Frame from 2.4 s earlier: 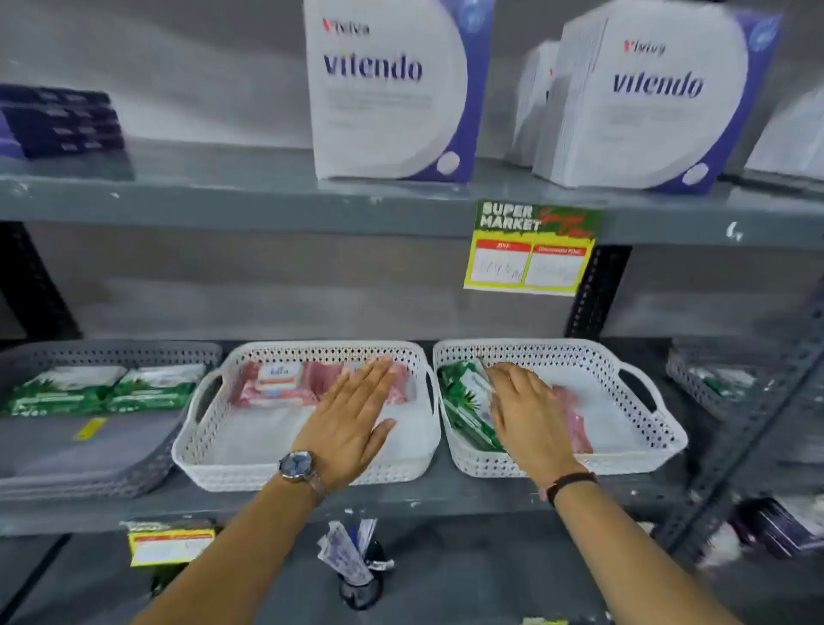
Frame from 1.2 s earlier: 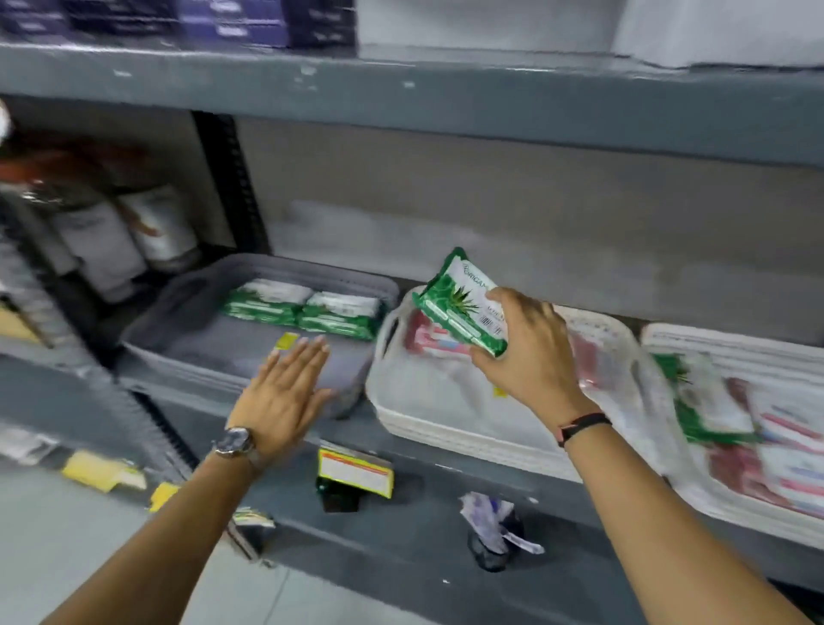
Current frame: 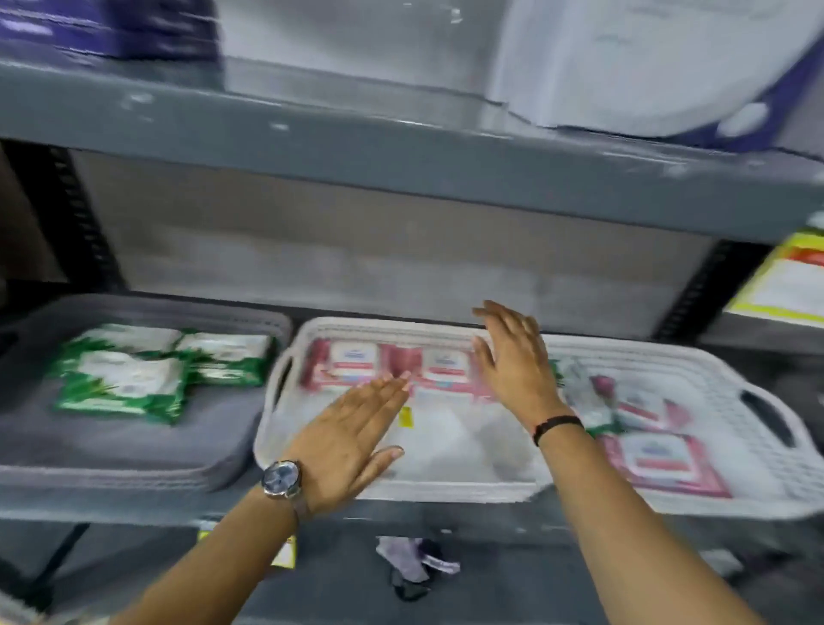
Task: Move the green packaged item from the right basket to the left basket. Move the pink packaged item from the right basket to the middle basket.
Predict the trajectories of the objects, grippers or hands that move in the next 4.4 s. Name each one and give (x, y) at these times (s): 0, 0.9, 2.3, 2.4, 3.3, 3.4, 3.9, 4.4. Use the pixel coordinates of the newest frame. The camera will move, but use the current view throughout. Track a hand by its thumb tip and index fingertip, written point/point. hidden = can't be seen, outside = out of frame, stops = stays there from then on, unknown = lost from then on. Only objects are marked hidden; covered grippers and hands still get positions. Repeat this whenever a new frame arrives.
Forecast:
green aloe wipes pack: (582, 396) (574, 387) (206, 376) stops
pink Kara wipes pack: (662, 463) (662, 463) (662, 463) (662, 463) (632, 459) (634, 445) (403, 367) (373, 395)
left hand: (408, 423)/(397, 388) (546, 474)/(516, 457) (265, 416)/(267, 392) (342, 420)/(340, 399) (551, 487)/(519, 466) (537, 487)/(505, 465) (354, 447)/(335, 426) (369, 449)/(361, 429)
right hand: (478, 338)/(475, 310) (559, 406)/(596, 377) (364, 333)/(352, 307) (452, 340)/(438, 314) (672, 486)/(631, 418) (676, 476)/(635, 401) (412, 392)/(419, 340) (411, 387)/(409, 358)

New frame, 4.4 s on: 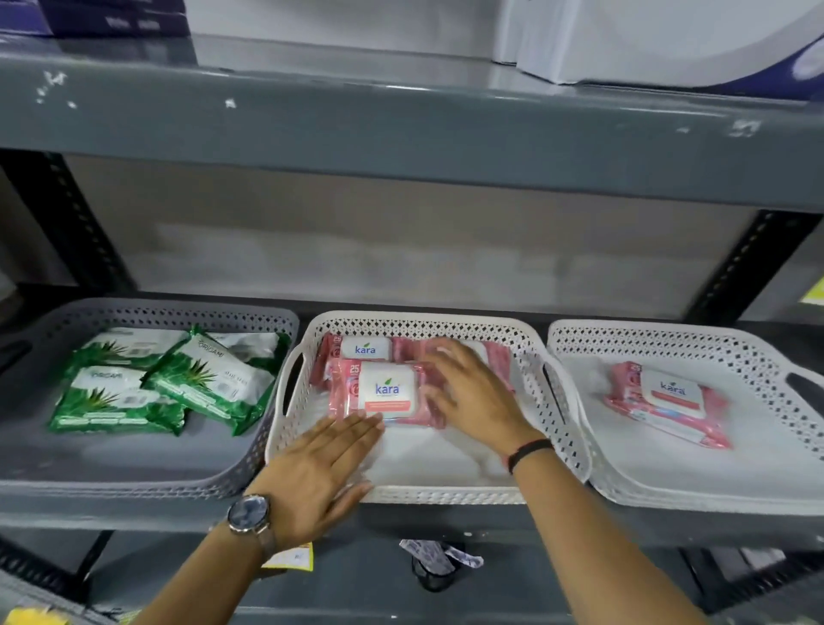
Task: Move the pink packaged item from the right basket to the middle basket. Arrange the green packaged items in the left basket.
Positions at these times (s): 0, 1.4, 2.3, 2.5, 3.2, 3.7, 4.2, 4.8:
green aloe wipes pack: (116, 401) (116, 401) (116, 401) (160, 399) (150, 406) (134, 407) (115, 408) (113, 409)
green aloe wipes pack: (211, 380) (211, 380) (211, 380) (211, 380) (190, 394) (188, 407) (176, 406) (198, 409)
pink Kara wipes pack: (669, 402) (501, 324) (487, 410) stops
left hand: (379, 456)/(372, 431) (437, 435)/(424, 366) (160, 409)/(164, 367) (105, 408)/(116, 346) (102, 424)/(137, 363) (100, 421)/(125, 363) (114, 369)/(130, 337) (150, 365)/(150, 332)
right hand: (424, 384)/(421, 353) (517, 360)/(520, 303) (314, 381)/(317, 335) (196, 388)/(215, 329) (196, 423)/(194, 358) (175, 436)/(180, 368) (157, 378)/(191, 340) (180, 370)/(212, 338)

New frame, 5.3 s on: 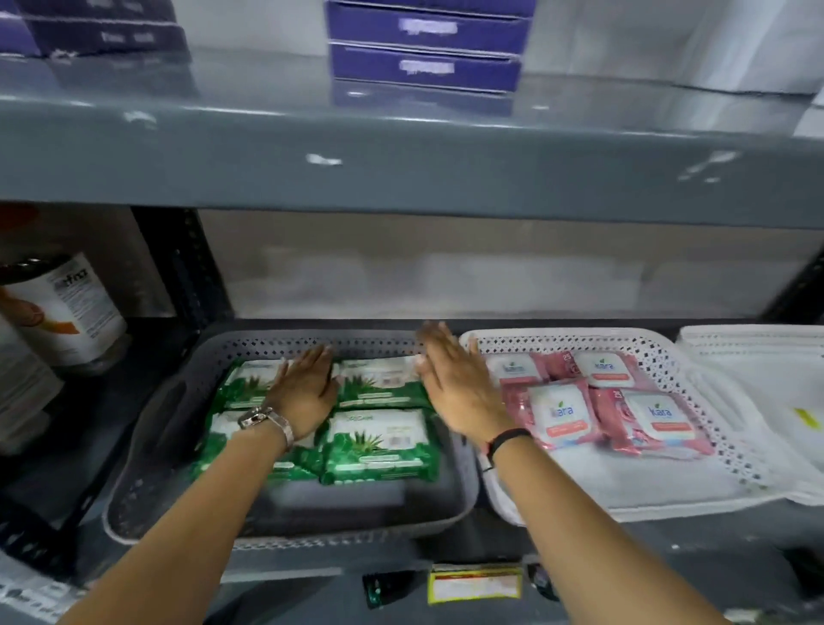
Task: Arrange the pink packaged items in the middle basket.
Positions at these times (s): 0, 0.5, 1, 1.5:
pink Kara wipes pack: (556, 414) (560, 414) (537, 430) (534, 431)
pink Kara wipes pack: (654, 421) (649, 418) (631, 428) (623, 429)
left hand: (340, 371)/(330, 339) (572, 447)/(557, 366) (533, 457)/(535, 385) (532, 463)/(534, 389)
right hand: (419, 354)/(417, 322) (672, 448)/(642, 379) (650, 447)/(623, 386) (645, 448)/(614, 391)

